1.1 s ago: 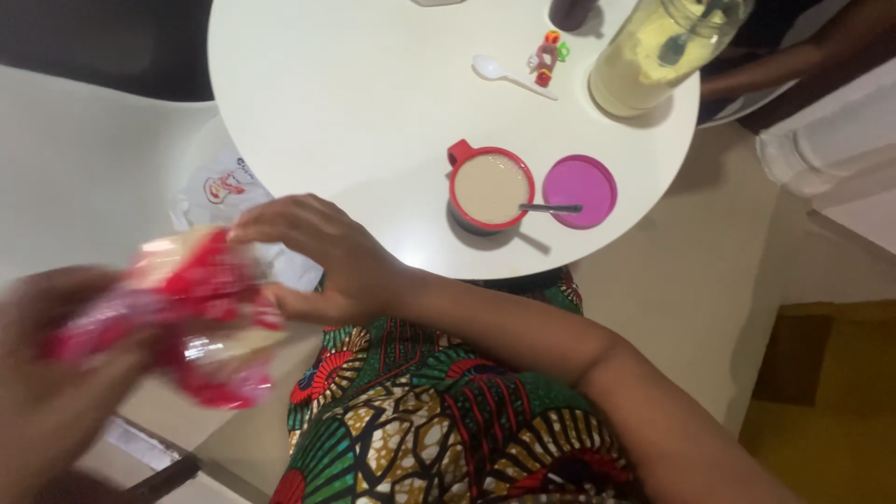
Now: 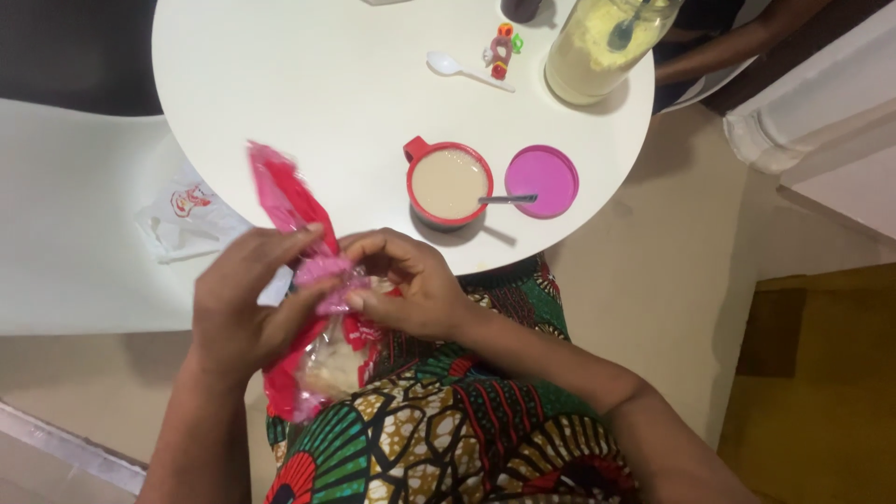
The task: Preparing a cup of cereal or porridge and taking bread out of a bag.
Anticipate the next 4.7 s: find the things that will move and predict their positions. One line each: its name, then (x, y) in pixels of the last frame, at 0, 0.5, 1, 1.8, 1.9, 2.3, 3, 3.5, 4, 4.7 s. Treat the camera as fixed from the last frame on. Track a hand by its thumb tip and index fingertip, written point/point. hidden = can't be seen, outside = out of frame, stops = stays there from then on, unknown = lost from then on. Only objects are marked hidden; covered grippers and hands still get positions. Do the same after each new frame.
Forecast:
red and pink plastic bread bag: (319, 333) (356, 305) (335, 298) (307, 299) (299, 305) (308, 332) (319, 341) (307, 345) (298, 363) (292, 367)
left hand: (338, 287)/(321, 233) (333, 225)/(319, 196) (295, 228)/(281, 204) (269, 210)/(267, 236) (272, 217)/(267, 241) (299, 246)/(275, 261) (280, 249)/(266, 268) (292, 254)/(273, 273) (274, 264)/(269, 283) (269, 252)/(259, 272)
right hand: (352, 292)/(351, 264) (354, 245)/(349, 217) (326, 269)/(334, 231) (327, 290)/(332, 285) (328, 284)/(333, 265) (318, 283)/(320, 256) (324, 300)/(324, 277) (319, 306)/(326, 283) (316, 342)/(328, 325) (322, 356)/(341, 347)

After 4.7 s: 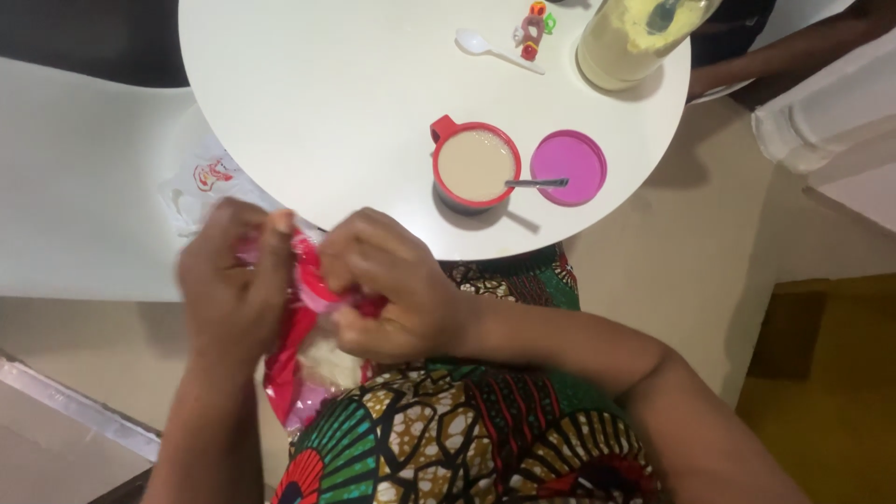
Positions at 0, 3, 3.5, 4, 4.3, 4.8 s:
red and pink plastic bread bag: (311, 336) hidden hidden (337, 50) (362, 40) (418, 60)

